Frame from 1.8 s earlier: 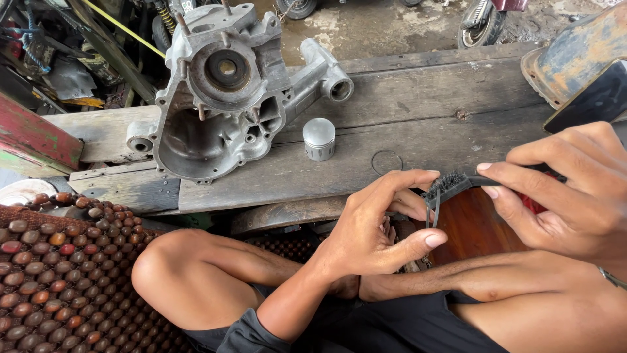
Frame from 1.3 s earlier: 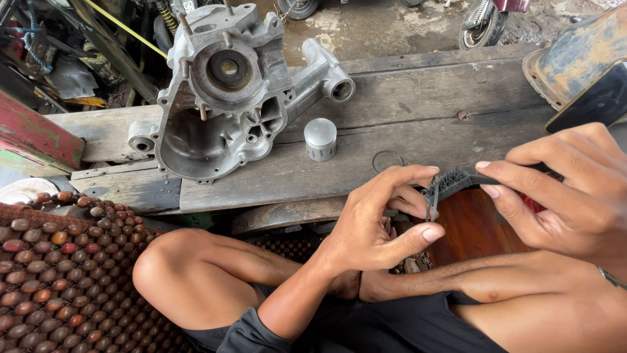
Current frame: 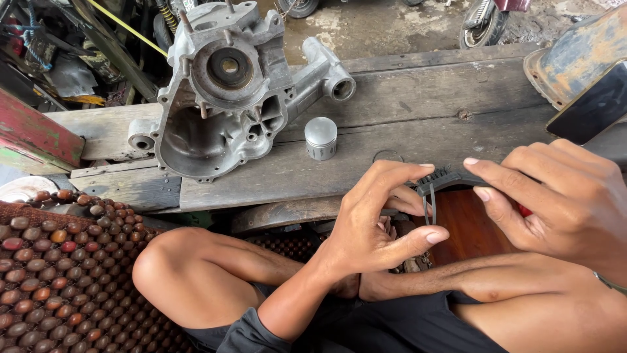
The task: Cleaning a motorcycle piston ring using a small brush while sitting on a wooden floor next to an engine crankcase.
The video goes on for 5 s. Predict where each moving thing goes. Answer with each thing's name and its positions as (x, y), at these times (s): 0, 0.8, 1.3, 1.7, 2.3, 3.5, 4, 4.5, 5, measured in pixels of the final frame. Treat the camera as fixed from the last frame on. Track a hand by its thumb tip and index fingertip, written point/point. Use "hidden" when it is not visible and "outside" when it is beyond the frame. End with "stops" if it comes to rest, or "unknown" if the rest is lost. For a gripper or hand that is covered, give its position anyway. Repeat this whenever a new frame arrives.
small dark wire brush: (470, 179) (471, 179) (475, 179) (475, 181) (471, 180) (459, 181) (459, 182) (458, 181) (454, 185)
right hand: (491, 185)/(474, 169) (491, 182)/(474, 167) (496, 179)/(479, 163) (494, 184)/(476, 162) (485, 183)/(488, 173) (486, 189)/(474, 176) (484, 190)/(472, 180) (485, 185)/(474, 178) (484, 194)/(468, 181)

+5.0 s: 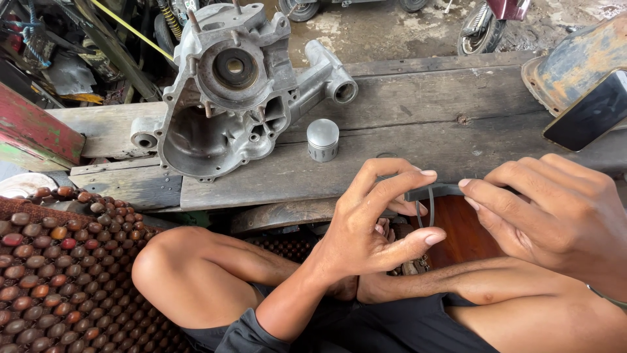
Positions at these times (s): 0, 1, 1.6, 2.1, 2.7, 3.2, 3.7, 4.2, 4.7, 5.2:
small dark wire brush: (456, 189) (453, 192) (453, 196) (452, 193) (452, 193) (454, 193) (447, 198) (453, 189) (446, 200) (454, 190)
left hand: (438, 234)/(429, 177) (437, 236)/(424, 172) (438, 238)/(422, 174) (440, 243)/(423, 174) (442, 242)/(422, 174) (444, 246)/(423, 176) (445, 244)/(422, 175) (441, 242)/(420, 175) (443, 246)/(420, 173) (444, 246)/(418, 175)
right hand: (484, 199)/(469, 186) (488, 199)/(470, 188) (483, 204)/(468, 193) (484, 200)/(467, 190) (481, 199)/(466, 189) (479, 198)/(467, 190) (479, 212)/(462, 195) (479, 191)/(468, 188) (476, 211)/(460, 196) (481, 193)/(466, 185)

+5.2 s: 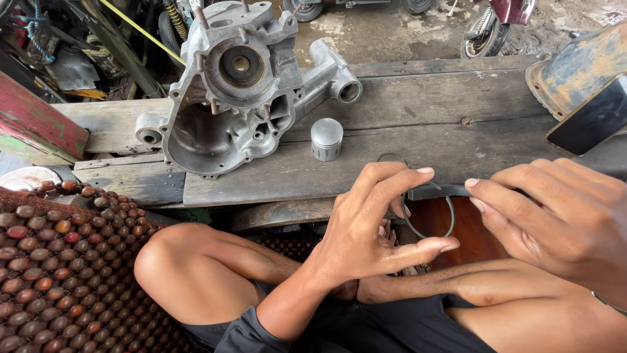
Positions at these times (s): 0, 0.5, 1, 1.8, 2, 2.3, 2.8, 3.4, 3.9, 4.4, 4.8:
small dark wire brush: (460, 190) (450, 200) (459, 191) (448, 203) (456, 196) (457, 195) (452, 202) (452, 207) (457, 201) stops
right hand: (488, 194)/(473, 185) (481, 213)/(464, 197) (484, 196)/(474, 189) (480, 218)/(465, 201) (481, 204)/(468, 192) (483, 202)/(469, 191) (481, 214)/(466, 199) (480, 219)/(465, 205) (485, 213)/(472, 199) stops

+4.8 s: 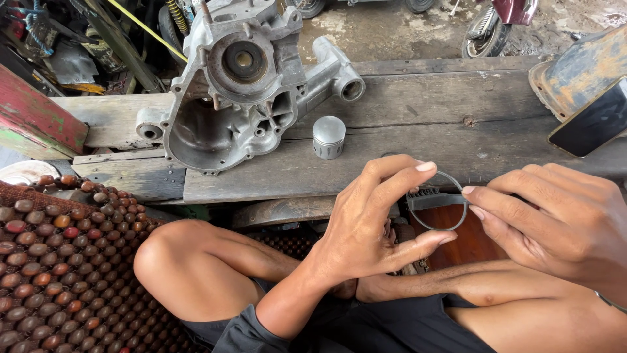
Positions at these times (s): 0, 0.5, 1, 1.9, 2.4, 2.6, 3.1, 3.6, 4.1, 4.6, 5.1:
thin metal piston ring: (437, 201) (437, 200) (441, 202) (420, 204) (328, 189) (316, 185) (314, 187) (321, 186) (330, 187) stops
small dark wire brush: (458, 198) (457, 204) (462, 201) (452, 215) (358, 198) (343, 191) (338, 183) (339, 186) (344, 187) (344, 191) (344, 194)
left hand: (448, 236)/(428, 167) (446, 234)/(428, 170) (444, 235)/(440, 180) (422, 244)/(407, 174) (338, 223)/(339, 156) (324, 217)/(325, 156) (319, 214)/(320, 161) (324, 213)/(326, 166) (332, 214)/(331, 173) (333, 215)/(332, 171) (333, 212)/(345, 178)
right hand: (490, 210)/(474, 195) (487, 214)/(472, 202) (489, 208)/(478, 199) (475, 215)/(462, 202) (380, 199)/(360, 184) (360, 192)/(346, 181) (351, 187)/(345, 176) (355, 193)/(347, 181) (361, 191)/(350, 179) (360, 194)/(349, 181) (364, 194)/(356, 184)

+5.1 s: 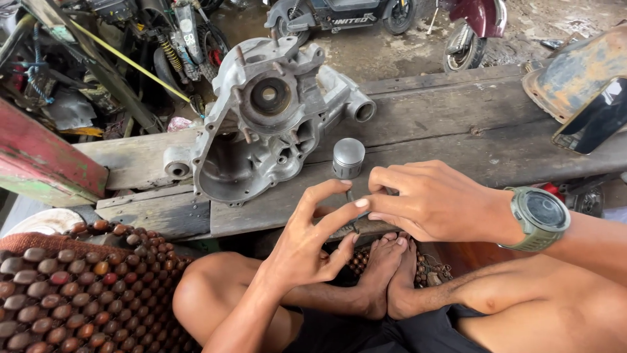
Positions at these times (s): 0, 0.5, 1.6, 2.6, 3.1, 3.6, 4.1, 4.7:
left hand: (353, 234)/(364, 201) (353, 238)/(358, 199) (355, 232)/(349, 192) (350, 237)/(346, 195) (349, 241)/(346, 196) (351, 241)/(346, 195) (350, 243)/(343, 194) (349, 242)/(341, 193)
right hand: (381, 214)/(373, 205) (380, 208)/(364, 197) (391, 215)/(368, 203) stops

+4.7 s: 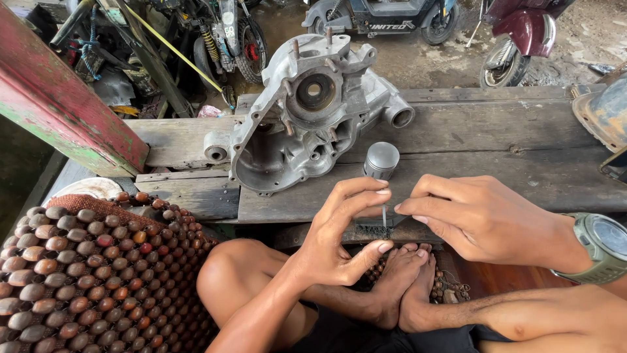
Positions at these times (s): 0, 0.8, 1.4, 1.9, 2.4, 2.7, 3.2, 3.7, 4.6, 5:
left hand: (386, 245)/(385, 194) (389, 252)/(391, 210) (387, 248)/(390, 210) (389, 245)/(388, 207) (391, 246)/(382, 195) (390, 244)/(377, 188) (392, 249)/(380, 191) (393, 251)/(381, 192) (391, 250)/(381, 194) (385, 241)/(378, 190)
right hand: (431, 223)/(406, 213) (429, 228)/(408, 221) (429, 220)/(412, 211) (427, 226)/(411, 213) (431, 229)/(414, 214) (431, 228)/(414, 213) (430, 231)/(412, 215) (431, 220)/(417, 207) stops

